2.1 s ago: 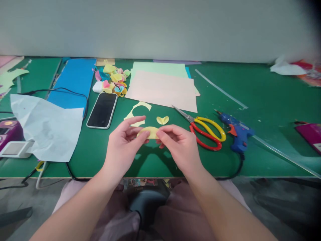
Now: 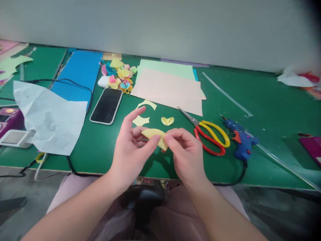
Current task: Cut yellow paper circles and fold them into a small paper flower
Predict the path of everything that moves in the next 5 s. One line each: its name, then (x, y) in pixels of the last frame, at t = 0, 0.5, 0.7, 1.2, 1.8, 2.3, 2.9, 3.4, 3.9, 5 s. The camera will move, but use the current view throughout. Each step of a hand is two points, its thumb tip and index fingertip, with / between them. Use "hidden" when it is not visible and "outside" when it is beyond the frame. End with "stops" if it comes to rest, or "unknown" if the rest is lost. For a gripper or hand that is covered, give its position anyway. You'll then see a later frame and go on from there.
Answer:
folded yellow paper circle: (156, 136) (158, 139) (158, 139) (158, 138) (158, 137) (157, 139) (162, 132) stops
left hand: (160, 135)/(144, 109) (162, 141)/(154, 113) (162, 140)/(153, 113) (161, 142)/(153, 114) (161, 137)/(151, 114) (159, 141)/(160, 120) (160, 135)/(157, 134) stops
right hand: (164, 134)/(165, 141) (165, 139)/(164, 141) (165, 139)/(164, 141) (165, 138)/(164, 141) (169, 133)/(165, 137) (163, 139)/(161, 142) (168, 132)/(167, 134) stops

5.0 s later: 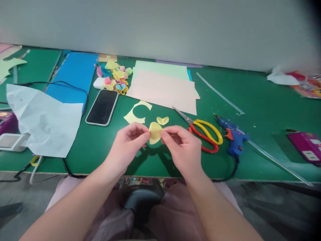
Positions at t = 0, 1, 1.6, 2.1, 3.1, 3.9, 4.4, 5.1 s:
folded yellow paper circle: (155, 133) (159, 133) (159, 135) (157, 133) (162, 136) stops
left hand: (153, 132)/(149, 134) (149, 137)/(159, 137) (155, 139)/(158, 139) (151, 135)/(154, 132) (155, 138)/(161, 134) (156, 139)/(159, 130) (155, 138)/(159, 132) (156, 138)/(156, 132)
right hand: (161, 131)/(160, 134) (161, 130)/(164, 133) (156, 134)/(160, 138) (166, 130)/(165, 128) (163, 135)/(163, 136) (163, 135)/(164, 135) (164, 136)/(164, 138) (166, 136)/(164, 139)

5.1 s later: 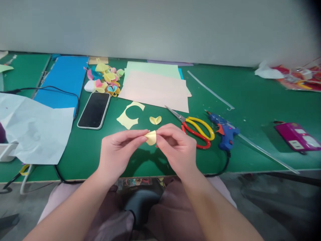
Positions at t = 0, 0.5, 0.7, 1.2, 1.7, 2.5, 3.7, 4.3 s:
left hand: (146, 138)/(146, 132) (145, 139)/(147, 133) (144, 140)/(147, 135) (147, 140)/(150, 134) (146, 140)/(152, 138) (148, 141)/(151, 137) (147, 140)/(149, 140) (148, 134)/(146, 137)
right hand: (155, 135)/(153, 139) (157, 135)/(155, 138) (157, 135)/(155, 138) (156, 136)/(152, 139) (151, 140)/(149, 135) (152, 137)/(152, 139) (152, 137)/(152, 141) (149, 133)/(149, 134)

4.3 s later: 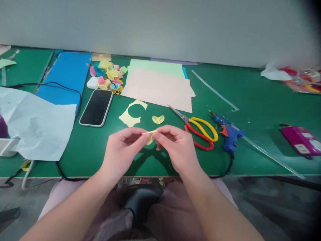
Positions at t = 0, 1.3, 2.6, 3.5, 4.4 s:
left hand: (151, 134)/(149, 136) (146, 134)/(146, 135) (149, 134)/(146, 137) (150, 137)/(149, 139) (142, 134)/(146, 134)
right hand: (152, 133)/(152, 133) (156, 131)/(156, 134) (157, 131)/(158, 134) (158, 130)/(159, 132) (156, 127)/(157, 135)

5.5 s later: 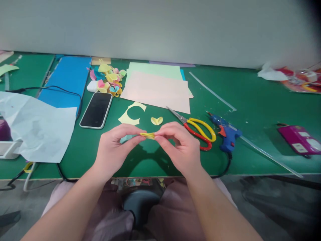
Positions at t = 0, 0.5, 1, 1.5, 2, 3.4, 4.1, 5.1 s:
folded yellow paper circle: (147, 135) (148, 138) (148, 138) (149, 138) (148, 137) (149, 138) (149, 139) (163, 134)
left hand: (143, 137)/(144, 136) (144, 140)/(148, 139) (145, 140)/(149, 139) (144, 140)/(148, 140) (144, 139)/(146, 139) (145, 137)/(144, 138) (147, 137)/(146, 138) (150, 141)/(150, 144)
right hand: (157, 136)/(154, 139) (155, 136)/(152, 140) (154, 136)/(152, 141) (154, 137)/(152, 143) (150, 138)/(148, 139) (151, 136)/(150, 142) (152, 139)/(151, 143) (164, 130)/(165, 132)

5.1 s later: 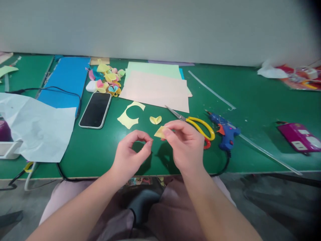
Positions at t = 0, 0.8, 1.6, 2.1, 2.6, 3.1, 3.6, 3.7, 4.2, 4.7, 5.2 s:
folded yellow paper circle: (160, 133) (152, 135) (149, 138) (152, 139) (146, 130) stops
left hand: (148, 140)/(149, 143) (144, 136)/(146, 141) (146, 139)/(148, 140) (147, 139)/(147, 141) (137, 129)/(138, 131) (138, 132)/(142, 132) (139, 133)/(142, 132) (139, 133)/(142, 133) (141, 132)/(139, 131) (138, 132)/(138, 131) (136, 136)/(143, 135)
right hand: (162, 129)/(162, 131) (154, 132)/(152, 135) (152, 136)/(151, 140) (155, 134)/(154, 141) (156, 132)/(155, 134) (153, 133)/(151, 136) (154, 132)/(151, 135) (155, 132)/(151, 133) (156, 130)/(154, 125) (156, 130)/(156, 123) (157, 131)/(153, 125)

